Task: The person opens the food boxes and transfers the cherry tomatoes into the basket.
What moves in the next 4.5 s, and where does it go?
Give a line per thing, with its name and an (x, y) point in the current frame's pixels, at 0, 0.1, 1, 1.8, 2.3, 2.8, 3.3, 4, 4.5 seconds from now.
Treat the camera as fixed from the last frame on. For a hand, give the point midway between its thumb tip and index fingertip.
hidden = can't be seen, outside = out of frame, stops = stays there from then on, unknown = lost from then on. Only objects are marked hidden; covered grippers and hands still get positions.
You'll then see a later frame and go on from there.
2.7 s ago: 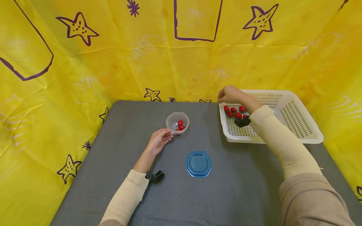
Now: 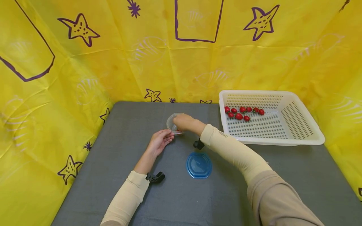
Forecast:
red cherry tomato: hidden hidden hidden (179, 121) (183, 116) (194, 109) (208, 103) (226, 100) (235, 101)
right hand: (175, 128) (175, 128) (175, 129) (175, 126) (179, 118) (191, 111) (205, 105) (224, 102) (233, 103)

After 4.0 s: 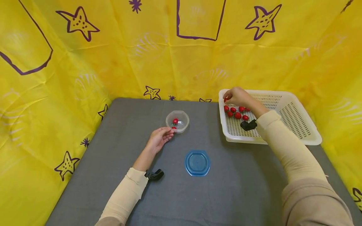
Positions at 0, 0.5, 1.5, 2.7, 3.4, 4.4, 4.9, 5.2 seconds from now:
red cherry tomato: (226, 99) (235, 100) hidden hidden (253, 117) stops
right hand: (224, 101) (232, 102) (249, 112) (251, 117) (242, 106) (204, 105) (190, 108) (181, 113)

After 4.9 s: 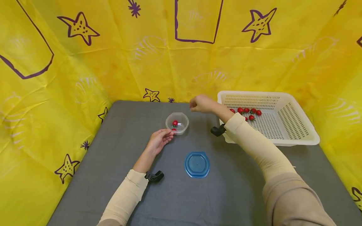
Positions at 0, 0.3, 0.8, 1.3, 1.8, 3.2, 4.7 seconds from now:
red cherry tomato: (174, 130) (174, 130) (174, 130) (174, 130) hidden (174, 125) (187, 114)
right hand: (189, 110) (180, 115) (173, 123) (171, 128) (170, 130) (171, 129) (185, 115)

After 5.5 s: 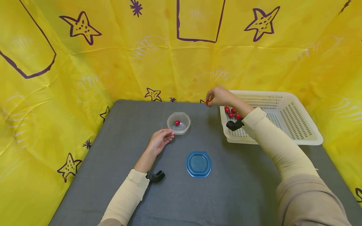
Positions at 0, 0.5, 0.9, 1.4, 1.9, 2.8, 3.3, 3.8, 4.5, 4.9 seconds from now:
red cherry tomato: (208, 102) (223, 99) (235, 99) (248, 103) (258, 107) (263, 118) stops
right hand: (206, 103) (222, 99) (234, 100) (246, 102) (258, 108) (263, 118) (260, 111) (241, 100) (212, 100) (202, 102)

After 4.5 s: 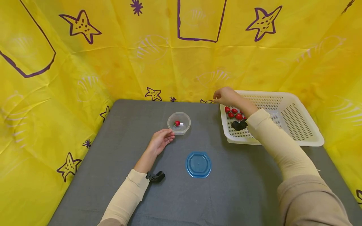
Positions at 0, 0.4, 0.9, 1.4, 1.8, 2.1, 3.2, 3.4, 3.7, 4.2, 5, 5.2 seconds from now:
red cherry tomato: (178, 123) (178, 123) (178, 123) (178, 123) (178, 123) (178, 123) (176, 125) (176, 125) (175, 124) (178, 118) (196, 98) (199, 96)
right hand: (213, 100) (203, 102) (191, 105) (180, 113) (175, 119) (173, 123) (173, 128) (172, 128) (172, 127) (173, 121) (190, 102) (194, 99)

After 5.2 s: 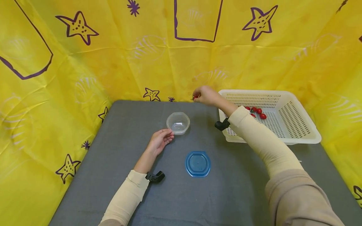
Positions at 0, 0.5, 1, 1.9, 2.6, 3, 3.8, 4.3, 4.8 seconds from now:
red cherry tomato: (197, 95) (205, 90) (218, 84) (245, 88) (262, 99) hidden hidden hidden (263, 113)
right hand: (192, 99) (201, 93) (214, 86) (241, 90) (260, 101) (268, 107) stops

